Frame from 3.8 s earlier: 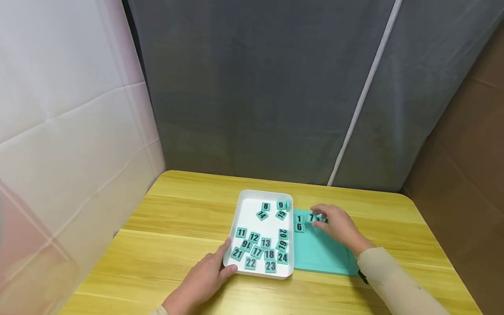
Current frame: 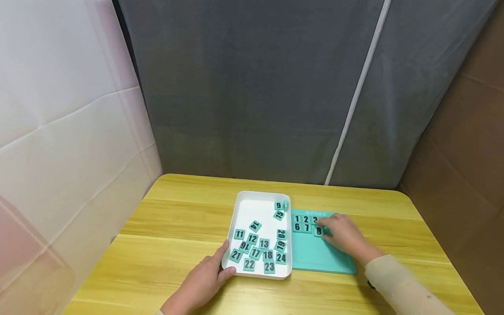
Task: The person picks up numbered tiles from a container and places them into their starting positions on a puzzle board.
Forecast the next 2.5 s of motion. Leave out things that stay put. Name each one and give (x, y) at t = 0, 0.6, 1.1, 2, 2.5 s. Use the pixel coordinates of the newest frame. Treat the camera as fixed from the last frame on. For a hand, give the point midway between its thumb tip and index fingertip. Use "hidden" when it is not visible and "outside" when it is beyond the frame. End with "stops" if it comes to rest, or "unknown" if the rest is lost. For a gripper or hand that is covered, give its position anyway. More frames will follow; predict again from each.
teal number 9 tile: (279, 206) (279, 206) (279, 206) (266, 222) (268, 225)

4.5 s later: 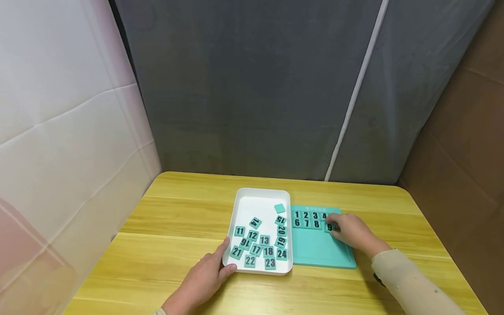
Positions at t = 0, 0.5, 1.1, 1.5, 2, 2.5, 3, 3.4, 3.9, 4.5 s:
right hand: (316, 227) (316, 229) (316, 230) (314, 228) (314, 227) (313, 227) (313, 226) (313, 226) (313, 225) (295, 212)

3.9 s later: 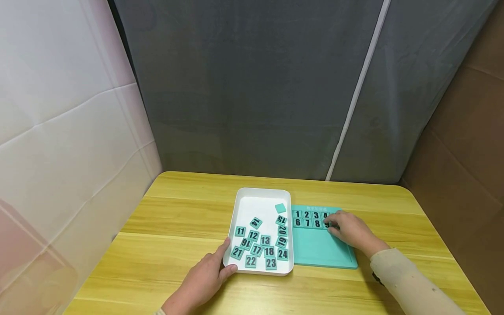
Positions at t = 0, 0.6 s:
right hand: (314, 225) (296, 212)

